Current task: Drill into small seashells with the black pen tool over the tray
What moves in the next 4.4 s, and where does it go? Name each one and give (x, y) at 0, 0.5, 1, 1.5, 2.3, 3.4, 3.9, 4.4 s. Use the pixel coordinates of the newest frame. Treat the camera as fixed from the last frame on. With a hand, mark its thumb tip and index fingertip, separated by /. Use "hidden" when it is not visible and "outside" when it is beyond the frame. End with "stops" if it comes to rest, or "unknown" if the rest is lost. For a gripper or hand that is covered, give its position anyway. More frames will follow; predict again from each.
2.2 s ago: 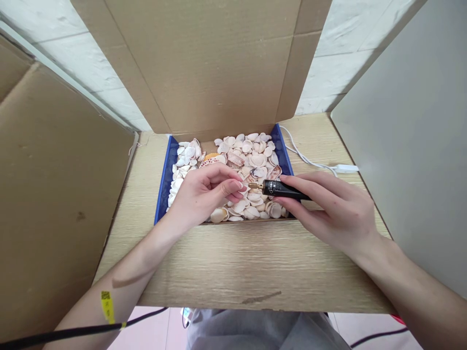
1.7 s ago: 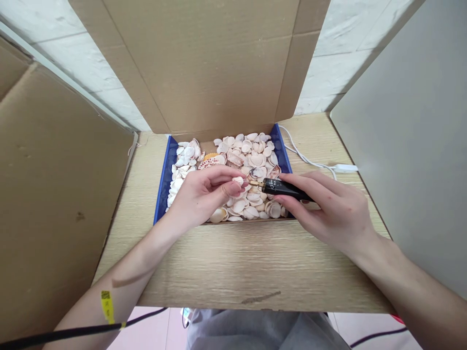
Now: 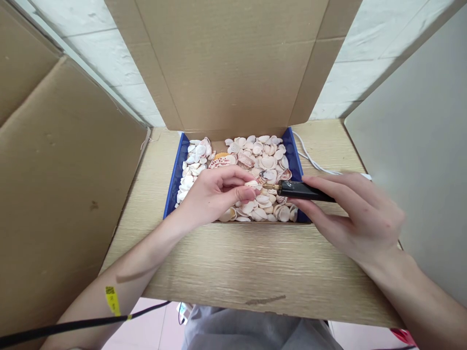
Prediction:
black pen drill: (308, 192) (308, 200) (309, 193) (309, 203) (308, 198) (307, 196) (302, 201) (302, 206)
small white seashell: (252, 186) (252, 186) (251, 186) (252, 189) (252, 183) (252, 177) (259, 192) (260, 192)
left hand: (261, 191)/(255, 185) (258, 190)/(256, 188) (258, 188)/(260, 186) (257, 190)/(261, 192) (253, 184)/(263, 179) (255, 179)/(256, 171) (264, 203)/(266, 185) (263, 204)/(270, 186)
right hand: (298, 196)/(299, 181) (292, 203)/(293, 191) (301, 196)/(302, 181) (294, 202)/(296, 191) (292, 200)/(298, 188) (293, 199)/(291, 184) (289, 204)/(288, 190) (286, 209)/(289, 194)

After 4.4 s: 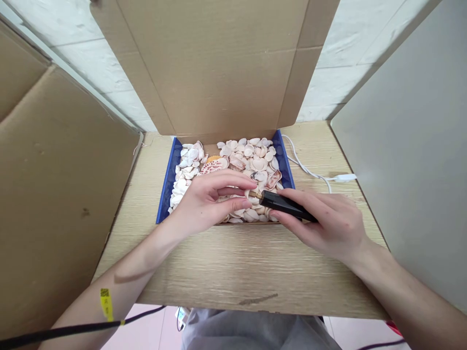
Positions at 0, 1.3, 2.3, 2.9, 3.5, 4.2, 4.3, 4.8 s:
black pen drill: (289, 206) (297, 219) (242, 175) (244, 182) (243, 185) (241, 186) (242, 185) (247, 180)
small white seashell: (249, 194) (257, 210) (211, 170) (211, 175) (213, 178) (212, 180) (213, 179) (216, 172)
left hand: (252, 205)/(258, 188) (264, 223)/(261, 207) (215, 167)/(214, 168) (218, 179)/(216, 175) (221, 182)/(216, 179) (221, 184)/(216, 180) (223, 183)/(220, 177) (225, 189)/(227, 164)
right hand: (274, 209)/(276, 195) (287, 229)/(285, 223) (236, 181)/(235, 163) (238, 188)/(237, 171) (237, 192)/(235, 173) (236, 194)/(236, 174) (238, 192)/(237, 173) (240, 187)/(239, 168)

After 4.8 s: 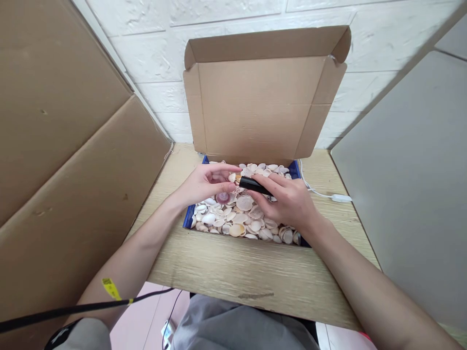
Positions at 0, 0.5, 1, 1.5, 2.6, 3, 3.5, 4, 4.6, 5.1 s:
black pen drill: (256, 186) (256, 184) (264, 177) stops
round pinkish-white ribbed seashell: hidden hidden hidden hidden hidden (216, 163) (223, 171) (225, 169) stops
left hand: (238, 189)/(241, 172) (234, 180)/(234, 171) (230, 176)/(235, 174) (238, 184)/(227, 195) (244, 188)/(236, 189) (227, 160)/(224, 162) (234, 171)/(231, 167) (235, 171)/(233, 167) (235, 173)/(234, 159) (234, 171)/(232, 157)
right hand: (250, 190)/(250, 176) (251, 189)/(252, 176) (257, 181)/(260, 170) (257, 179)/(259, 170) (257, 180)/(258, 170) (255, 181)/(258, 172) (253, 184)/(255, 176) (253, 183)/(255, 174) stops

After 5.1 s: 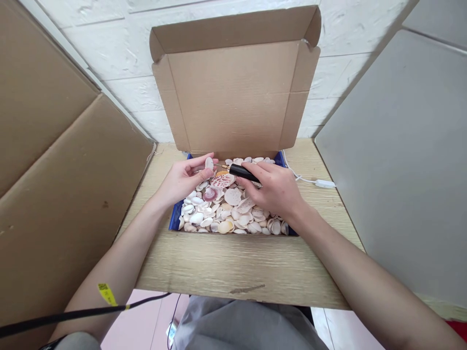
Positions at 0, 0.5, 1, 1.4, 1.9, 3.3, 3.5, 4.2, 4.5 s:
round pinkish-white ribbed seashell: (209, 164) (209, 164) (209, 165) (210, 164) (212, 169) (212, 172) (211, 173) (212, 175) (212, 176)
left hand: (217, 169)/(215, 153) (215, 167)/(216, 155) (217, 169)/(217, 156) (217, 166)/(218, 156) (218, 172)/(220, 164) (219, 176)/(220, 169) (218, 177)/(219, 167) (219, 180)/(221, 172) (218, 182)/(221, 172)
right hand: (239, 178)/(240, 167) (242, 174)/(241, 161) (240, 176)/(240, 162) (240, 176)/(242, 165) (247, 170)/(245, 158) (246, 170)/(244, 162) (244, 173)/(246, 166) (249, 170)/(243, 161) (247, 171)/(245, 161)

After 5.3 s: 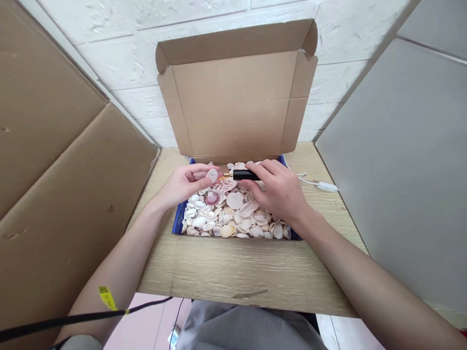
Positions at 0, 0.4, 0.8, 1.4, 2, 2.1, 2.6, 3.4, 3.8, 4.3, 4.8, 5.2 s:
round pinkish-white ribbed seashell: (212, 175) (213, 177) (212, 177) (212, 179) (214, 181) (215, 180) (218, 182) (219, 176) (212, 167) (215, 172) stops
left hand: (218, 180)/(221, 169) (219, 179)/(220, 172) (218, 178)/(219, 171) (219, 182)/(221, 175) (221, 185)/(223, 176) (220, 184)/(223, 175) (225, 194)/(226, 179) (225, 184)/(227, 167) (215, 169)/(218, 158) (222, 176)/(222, 164) stops
right hand: (243, 180)/(245, 166) (247, 175)/(246, 166) (246, 176)/(247, 166) (245, 177)/(248, 167) (241, 182)/(243, 169) (241, 180)/(244, 168) (238, 187)/(243, 176) (239, 183)/(244, 176) (244, 177)/(249, 168) (249, 174)/(249, 165) (246, 174)/(249, 166) (246, 176)/(251, 173)

